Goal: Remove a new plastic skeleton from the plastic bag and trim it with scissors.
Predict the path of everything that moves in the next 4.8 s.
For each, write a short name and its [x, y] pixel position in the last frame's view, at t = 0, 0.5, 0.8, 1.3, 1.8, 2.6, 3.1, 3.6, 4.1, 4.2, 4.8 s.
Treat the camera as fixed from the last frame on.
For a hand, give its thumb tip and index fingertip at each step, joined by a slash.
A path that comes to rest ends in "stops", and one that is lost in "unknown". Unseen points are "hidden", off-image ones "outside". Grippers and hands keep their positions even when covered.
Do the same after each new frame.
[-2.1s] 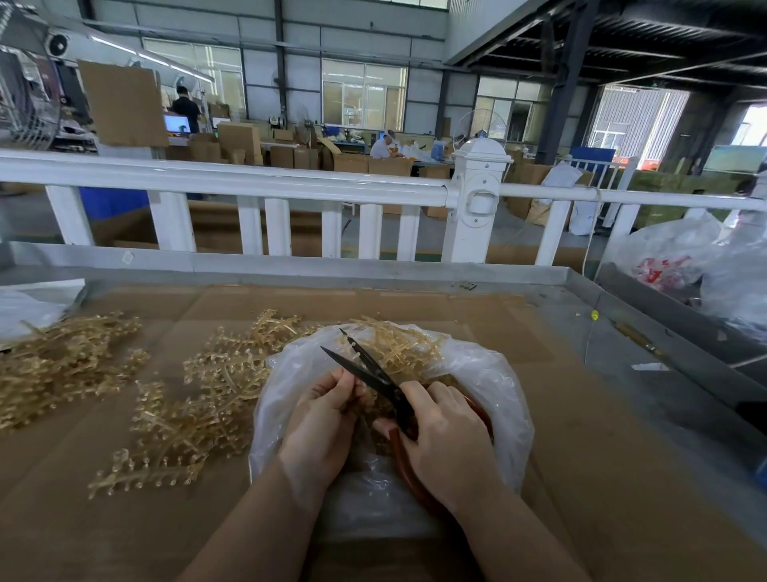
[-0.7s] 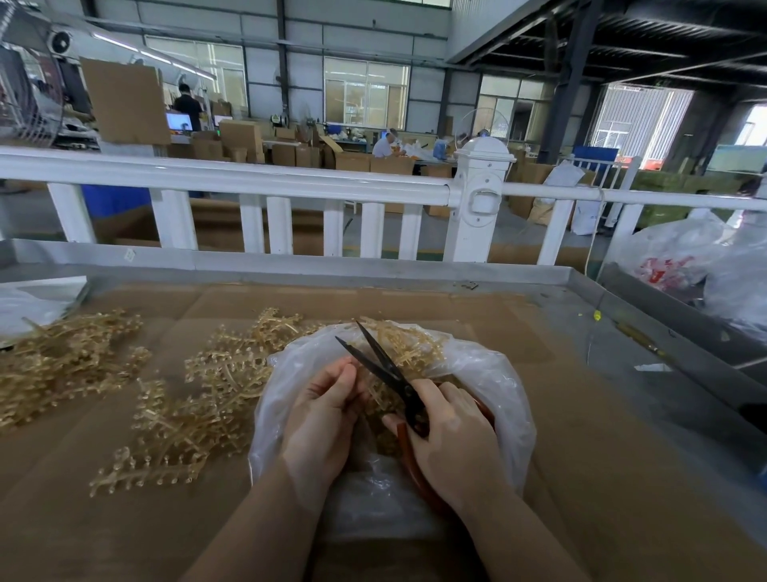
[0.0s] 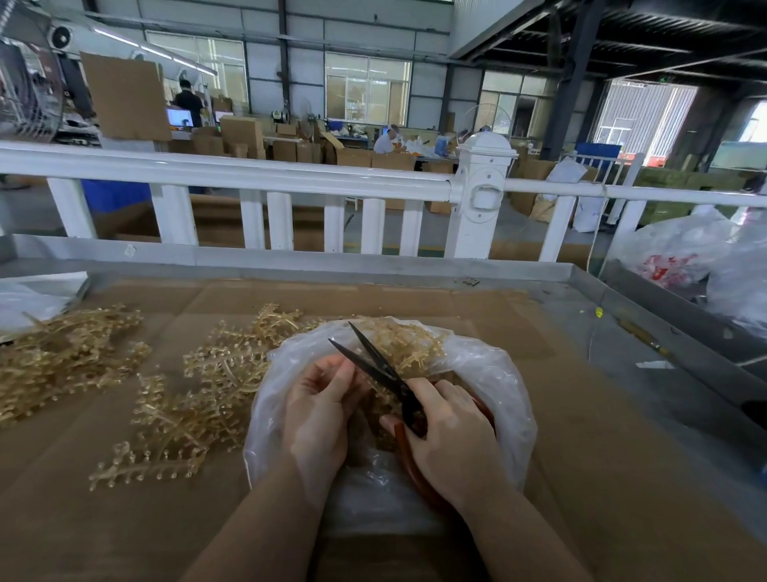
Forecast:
translucent golden plastic skeleton: [363, 374] [358, 370] [360, 370] [364, 368] [364, 368] [359, 363] [361, 357] [361, 360] [354, 367] stops
left hand: [351, 364]/[351, 362] [363, 376]/[349, 358] [359, 372]/[349, 360] [361, 377]/[355, 349] [364, 379]/[354, 350] [368, 385]/[356, 340] [370, 385]/[363, 338] [369, 386]/[360, 342] [346, 368]/[344, 353] [344, 367]/[341, 351] [347, 367]/[349, 356]

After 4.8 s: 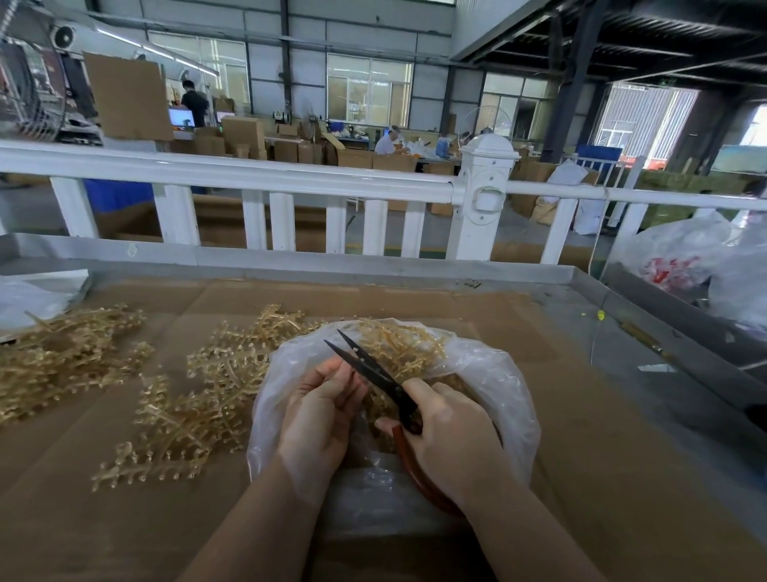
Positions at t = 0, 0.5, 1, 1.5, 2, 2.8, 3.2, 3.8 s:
left hand: [350, 369]/[352, 357] [354, 373]/[362, 365] [355, 369]/[364, 360] [352, 373]/[360, 365] [354, 369]/[361, 368] [357, 370]/[370, 368] [374, 377]/[373, 362] [349, 367]/[340, 354]
right hand: [375, 412]/[389, 384] [382, 419]/[400, 391] [376, 411]/[391, 383] [371, 414]/[388, 384] [376, 414]/[386, 391] [369, 409]/[388, 393] [378, 410]/[395, 388] [383, 416]/[404, 391]

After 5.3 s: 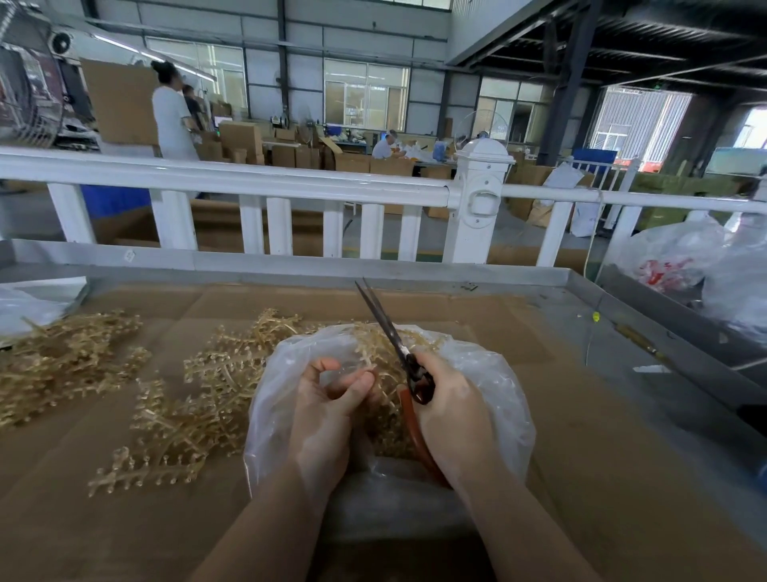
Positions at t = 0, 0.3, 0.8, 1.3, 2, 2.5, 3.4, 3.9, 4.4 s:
black scissors with red handles: [416, 374] [411, 371] [399, 380] [404, 390] [399, 399] [397, 401] [407, 405] [417, 411] [417, 410]
translucent golden plastic skeleton: [370, 367] [378, 374] [364, 374] [357, 374] [353, 379] [357, 375] [346, 362] [342, 355] [342, 348]
left hand: [370, 378]/[345, 361] [381, 382]/[372, 374] [357, 375]/[364, 362] [348, 372]/[353, 361] [346, 374]/[358, 359] [348, 370]/[355, 361] [344, 366]/[348, 357] [336, 356]/[343, 353] [331, 351]/[333, 347]
right hand: [398, 377]/[398, 351] [391, 372]/[392, 362] [381, 387]/[380, 359] [394, 401]/[396, 364] [404, 427]/[398, 395] [401, 396]/[389, 364] [401, 432]/[406, 405] [400, 410]/[403, 393] [401, 410]/[400, 387]

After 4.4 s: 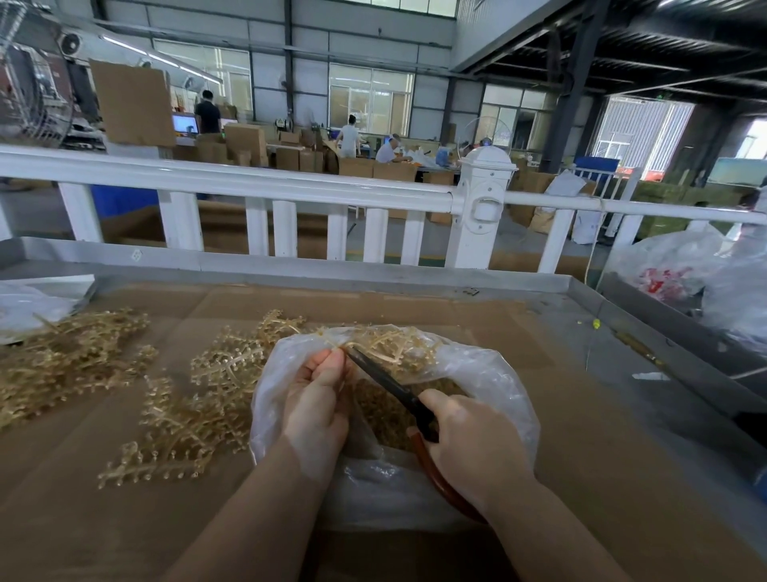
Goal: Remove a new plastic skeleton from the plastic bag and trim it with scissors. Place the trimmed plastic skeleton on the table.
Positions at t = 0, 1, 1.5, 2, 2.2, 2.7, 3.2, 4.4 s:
black scissors with red handles: [421, 412] [422, 396] [407, 400] [407, 399] [407, 399] [408, 400] [451, 364] [427, 392]
translucent golden plastic skeleton: [348, 349] [364, 368] [358, 384] [361, 382] [361, 382] [364, 379] [400, 323] hidden
left hand: [337, 352]/[339, 349] [362, 372]/[357, 357] [353, 382]/[360, 363] [356, 377]/[356, 367] [359, 372]/[357, 366] [362, 373]/[351, 370] [390, 322]/[388, 309] [248, 355]/[247, 351]
right hand: [405, 412]/[404, 389] [411, 397]/[407, 371] [415, 429]/[411, 394] [415, 418]/[414, 393] [416, 415]/[414, 394] [410, 432]/[411, 405] [437, 372]/[433, 352] [412, 396]/[427, 366]

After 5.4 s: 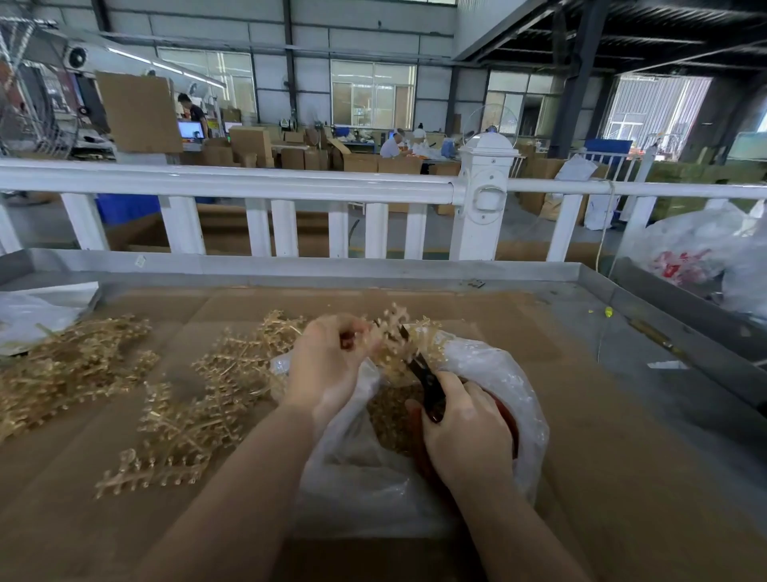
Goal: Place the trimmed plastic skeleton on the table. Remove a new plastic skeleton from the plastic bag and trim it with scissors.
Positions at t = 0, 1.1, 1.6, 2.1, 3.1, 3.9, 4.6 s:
black scissors with red handles: [431, 388] [434, 385] [424, 390] [426, 391] [428, 380] [406, 398] [407, 397]
translucent golden plastic skeleton: [383, 332] [345, 347] [330, 345] [340, 349] [357, 368] [331, 344] [335, 347]
left hand: [384, 331]/[374, 330] [363, 360]/[356, 368] [365, 369]/[330, 344] [372, 369]/[349, 349] [396, 385]/[376, 360] [357, 372]/[341, 350] [367, 374]/[353, 351]
right hand: [414, 395]/[434, 361] [413, 400]/[433, 373] [398, 404]/[418, 377] [397, 402]/[418, 377] [401, 390]/[418, 365] [381, 409]/[396, 383] [376, 408]/[400, 389]

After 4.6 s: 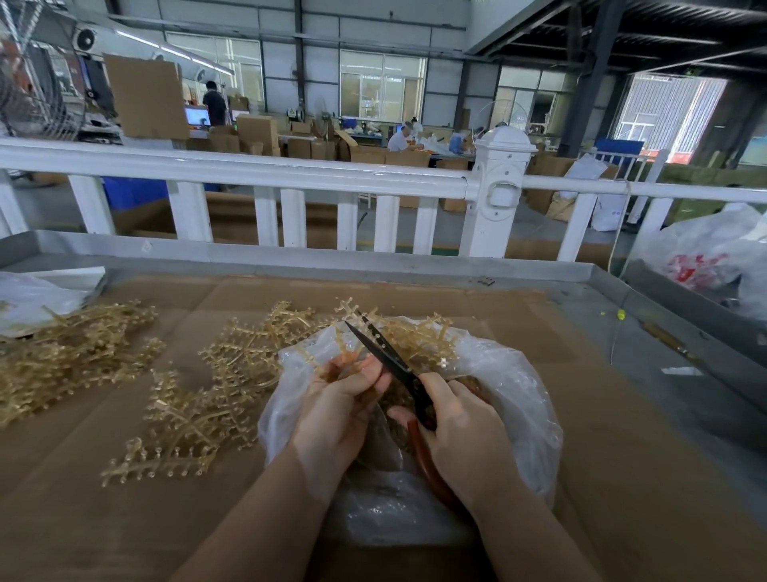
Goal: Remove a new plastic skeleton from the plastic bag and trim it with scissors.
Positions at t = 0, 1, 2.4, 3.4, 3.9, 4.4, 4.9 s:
translucent golden plastic skeleton: [348, 341] [351, 356] [343, 364] [346, 366] [346, 365] stops
left hand: [380, 370]/[365, 345] [386, 375]/[375, 372] [371, 368]/[362, 359] [376, 368]/[367, 363] [376, 371]/[367, 363] [377, 370]/[376, 361] [385, 376]/[392, 364]

